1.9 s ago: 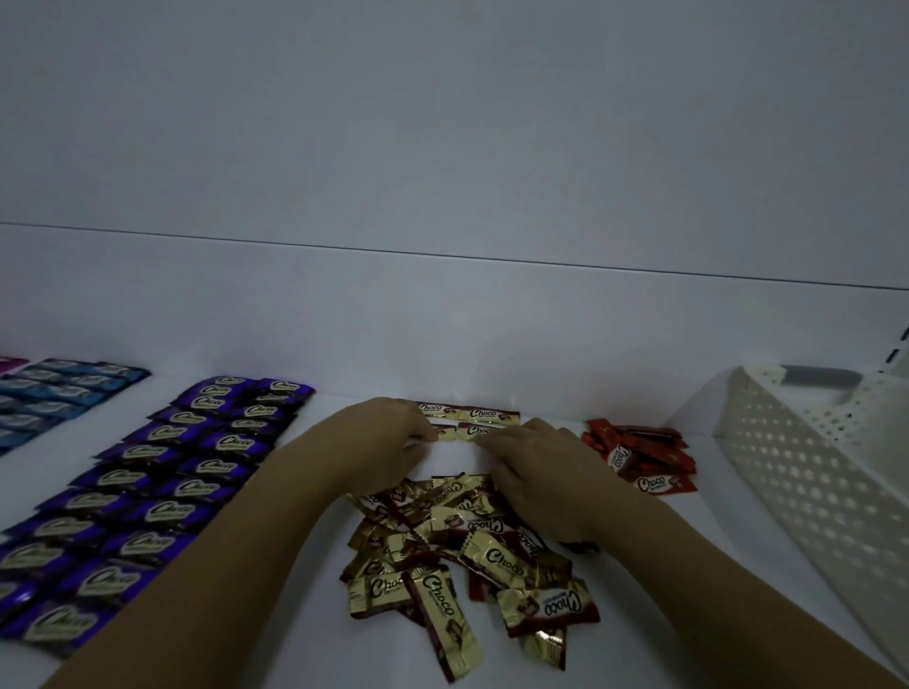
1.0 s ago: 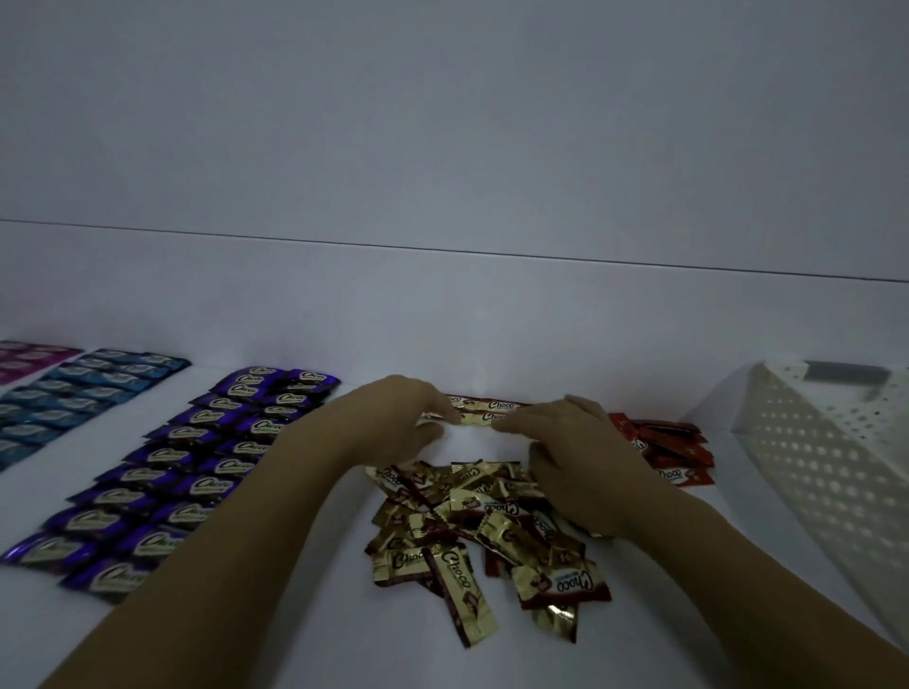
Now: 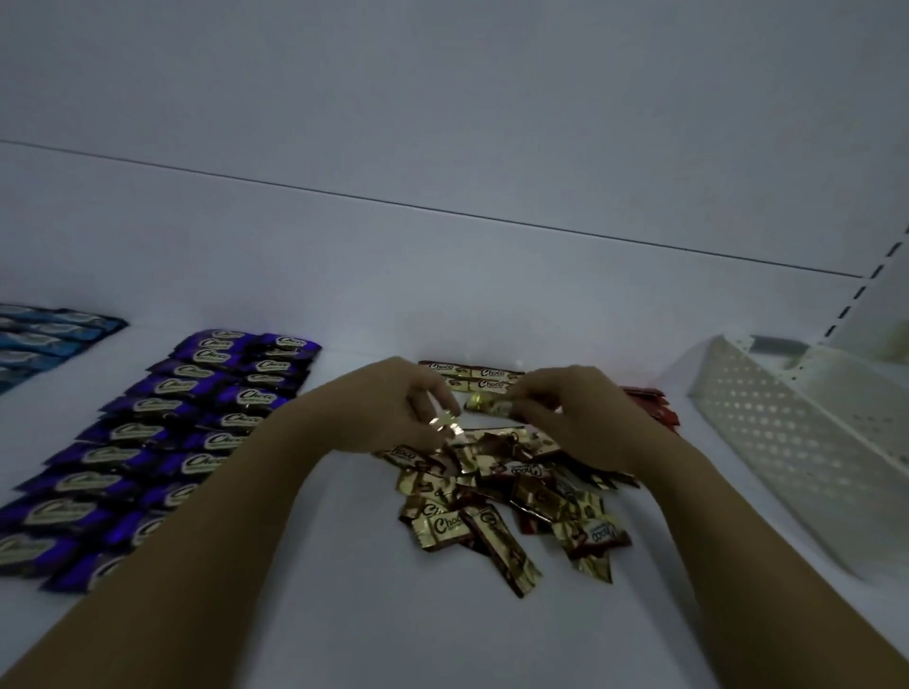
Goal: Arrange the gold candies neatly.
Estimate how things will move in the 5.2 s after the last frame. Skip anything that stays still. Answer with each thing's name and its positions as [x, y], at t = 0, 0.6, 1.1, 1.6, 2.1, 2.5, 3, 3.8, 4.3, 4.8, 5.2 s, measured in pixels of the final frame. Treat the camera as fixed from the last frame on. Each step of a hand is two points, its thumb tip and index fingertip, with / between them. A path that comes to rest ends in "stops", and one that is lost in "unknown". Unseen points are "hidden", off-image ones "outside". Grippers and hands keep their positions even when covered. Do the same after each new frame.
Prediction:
gold Choco candy: [443, 425] [421, 393] [454, 411] [465, 394] [456, 413] [463, 413] [460, 397] stops
gold Choco candy: [493, 405] [500, 382] [505, 377] [534, 386] [505, 410] [505, 410] [494, 402] [501, 402] stops
gold Choco candy: hidden hidden hidden hidden hidden hidden [451, 446] [458, 446] [453, 420] [460, 394] [459, 377]
gold Choco candy: hidden hidden hidden hidden hidden hidden hidden [516, 455] [522, 412] [518, 373] [530, 380]
left hand: [449, 444]/[462, 417] [436, 358]/[447, 364] [464, 407]/[466, 389] [454, 386]/[467, 376] [438, 381]/[456, 373] [441, 411]/[455, 411] [430, 406]/[452, 394] [464, 450]/[480, 410] [449, 406]/[471, 394] [453, 389]/[476, 352] [443, 361]/[440, 365]
right hand: [514, 399]/[498, 410] [526, 384]/[514, 394] [526, 372]/[520, 381] [537, 355]/[525, 358] [507, 397]/[487, 351] [516, 405]/[491, 401] [510, 407]/[480, 398] [515, 460]/[493, 437] [525, 406]/[527, 406] [528, 380]/[530, 385] [547, 361]/[534, 371]

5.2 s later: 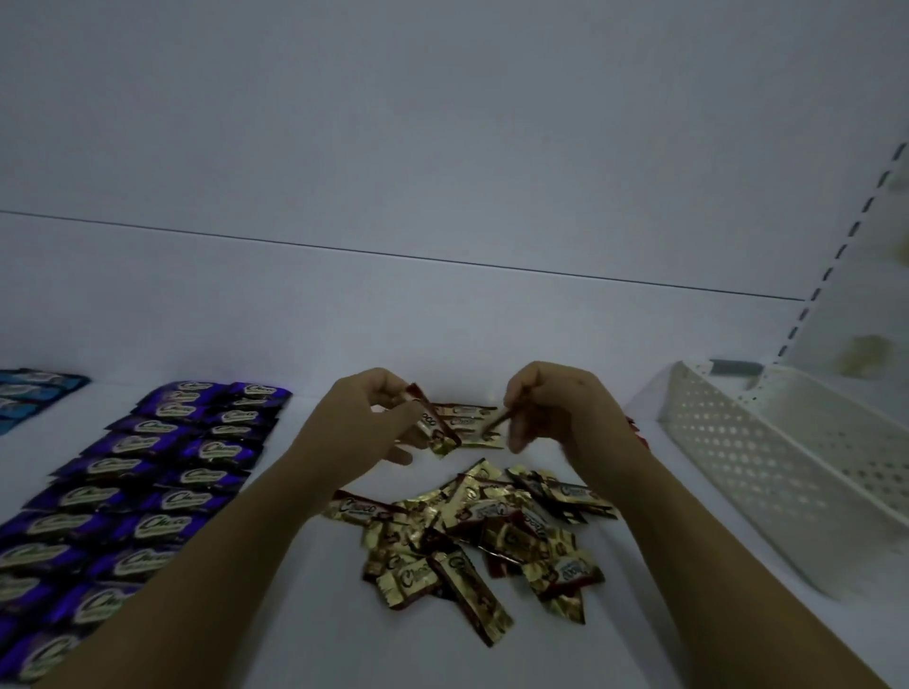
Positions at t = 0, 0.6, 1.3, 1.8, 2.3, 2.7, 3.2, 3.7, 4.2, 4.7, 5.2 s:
gold Choco candy: [433, 418] [427, 412] [444, 428] [430, 457] [434, 458] [429, 456] stops
gold Choco candy: [501, 418] [479, 428] [470, 415] [502, 433] [478, 457] [469, 457] [465, 454] [494, 458] stops
gold Choco candy: hidden hidden hidden hidden hidden hidden hidden hidden hidden [483, 506] [474, 486]
left hand: [417, 403]/[415, 407] [420, 412]/[421, 397] [458, 413]/[458, 407] [426, 442]/[433, 439] [431, 447]/[441, 441] [414, 453]/[436, 457] [413, 449]/[438, 449] [481, 474]/[493, 462] [503, 490]/[514, 480] [509, 504]/[515, 479] [484, 456]/[492, 445]
right hand: [518, 397]/[505, 408] [494, 423]/[496, 429] [471, 414]/[480, 404] [500, 429]/[505, 409] [480, 435]/[474, 427] [479, 459]/[461, 456] [481, 459]/[458, 452] [506, 477]/[485, 467] [539, 492]/[514, 480] [527, 504]/[507, 478] [557, 518]/[528, 478]

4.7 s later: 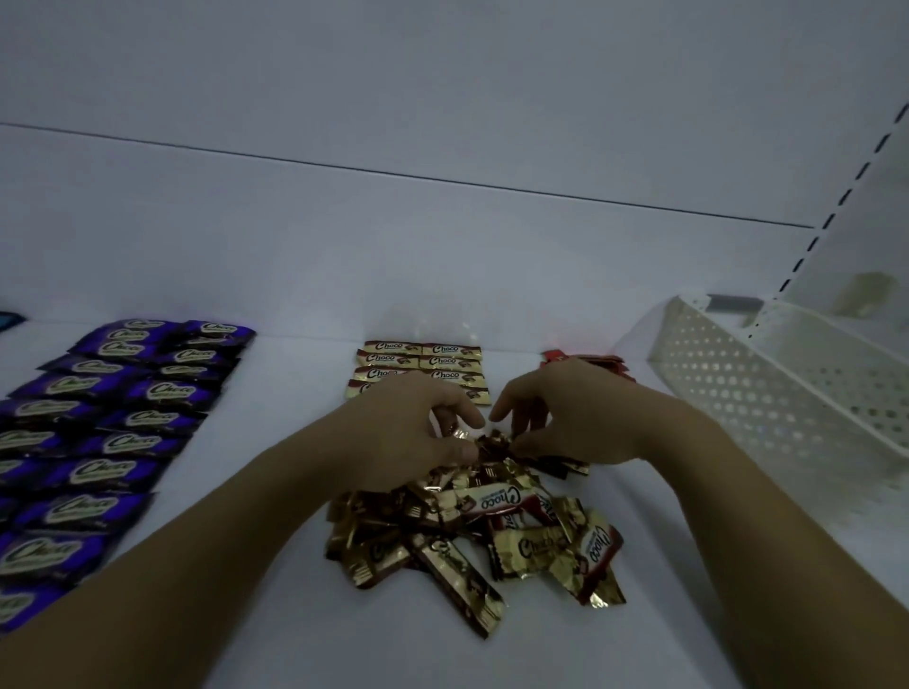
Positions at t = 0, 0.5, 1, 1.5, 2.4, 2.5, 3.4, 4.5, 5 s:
gold Choco candy: [457, 446] [447, 435] [462, 377] [440, 324] [437, 358] [440, 364] [414, 411] hidden [428, 421]
gold Choco candy: hidden [547, 454] [555, 412] [524, 338] [514, 339] [524, 350] [457, 425] [480, 418] [480, 418]
gold Choco candy: hidden hidden hidden hidden hidden hidden hidden [524, 449] [545, 452]
left hand: [484, 444]/[492, 419] [458, 394]/[467, 383] [462, 358]/[465, 370] [434, 353]/[439, 329] [399, 355]/[402, 345] [401, 359]/[403, 346] [395, 412]/[408, 412] [501, 448]/[492, 419] [511, 460]/[498, 472]
right hand: [505, 444]/[485, 418] [536, 458]/[507, 417] [534, 379]/[524, 381] [553, 313]/[542, 320] [520, 340]/[528, 346] [513, 341]/[521, 344] [456, 427]/[445, 420] [529, 448]/[513, 430] [522, 449]/[520, 442]

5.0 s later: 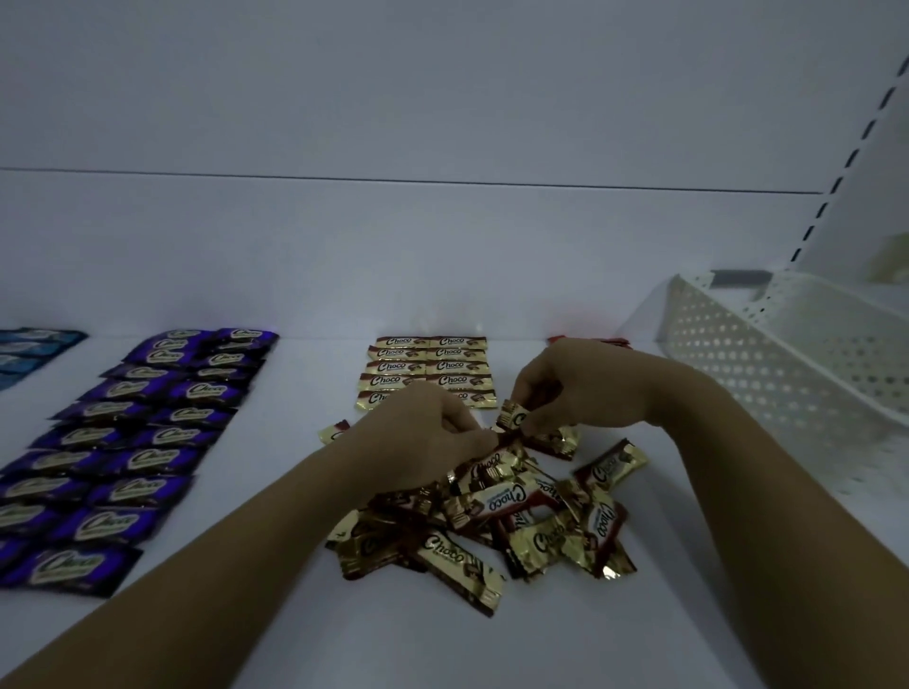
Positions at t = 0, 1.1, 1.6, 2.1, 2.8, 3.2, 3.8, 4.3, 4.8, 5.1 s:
gold Choco candy: [490, 457] [436, 342] [419, 332] [408, 337] [404, 394] [391, 434] [398, 426] stops
gold Choco candy: [537, 429] [508, 339] [484, 333] [482, 341] [453, 392] [447, 426] [443, 429] [443, 419] stops
left hand: [502, 437]/[491, 448] [440, 347]/[435, 322] [424, 341]/[426, 340] [417, 349]/[419, 346] [411, 386]/[407, 385] [411, 421]/[396, 427] [414, 433]/[422, 423] [394, 414]/[401, 418] [399, 414]/[414, 417] [396, 415]/[413, 417]
right hand: [514, 427]/[513, 420] [520, 304]/[512, 333] [507, 332]/[505, 335] [507, 340]/[495, 342] [468, 388]/[477, 377] [453, 420]/[455, 411] [453, 430]/[446, 423] [452, 415]/[441, 415] stops

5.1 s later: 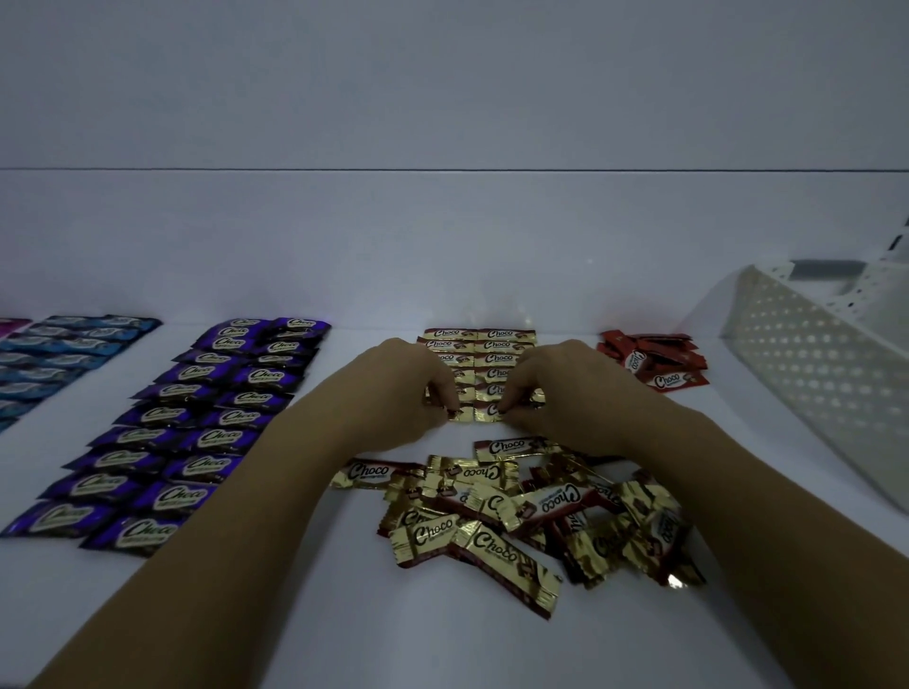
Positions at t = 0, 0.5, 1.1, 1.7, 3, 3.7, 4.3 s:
gold Choco candy: [496, 413] [508, 415] [525, 434] stops
gold Choco candy: hidden hidden [513, 518] [492, 530] [437, 402] [475, 461] [458, 470]
gold Choco candy: hidden [517, 449] [519, 449] [494, 426] [505, 364] [523, 424] [497, 433]
left hand: [446, 408]/[463, 410] [452, 406]/[471, 391] [471, 461]/[484, 461] [467, 463]/[475, 466] [431, 370]/[432, 344] [432, 410]/[451, 409] [437, 434]/[449, 423]
right hand: [499, 409]/[491, 408] [503, 407]/[497, 395] [523, 454]/[511, 439] [508, 420]/[491, 417] [504, 358]/[500, 355] [527, 407]/[535, 407] [504, 437]/[494, 441]

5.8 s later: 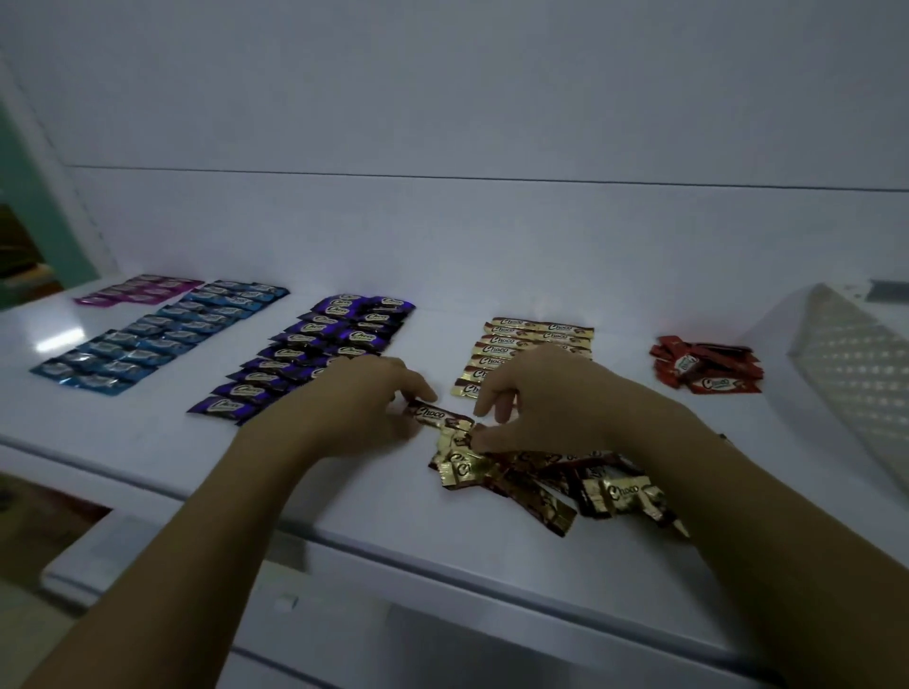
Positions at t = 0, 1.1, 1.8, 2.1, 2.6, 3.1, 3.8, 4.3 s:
gold Choco candy: [438, 416] [495, 398] [485, 411] [489, 411] [497, 409] [479, 406] stops
gold Choco candy: [493, 439] [541, 384] [541, 415] [535, 418] [539, 417] [552, 420] stops
gold Choco candy: hidden [476, 473] [476, 473] [476, 473] [476, 473] [474, 455] [477, 404] [489, 380]
gold Choco candy: hidden hidden [602, 506] [602, 506] [602, 506] [602, 506] [545, 396] [561, 343]
left hand: [420, 414]/[442, 392] [487, 371]/[491, 373] [478, 392]/[483, 386] [483, 410]/[494, 406] [488, 408]/[500, 406] [494, 413]/[511, 399] [480, 403]/[484, 398] [487, 354]/[495, 352]
right hand: [467, 436]/[472, 412] [560, 367]/[564, 364] [552, 410]/[562, 403] [536, 419]/[529, 413] [543, 414]/[535, 410] [542, 432]/[536, 423] [558, 376]/[553, 376] [591, 352]/[577, 345]

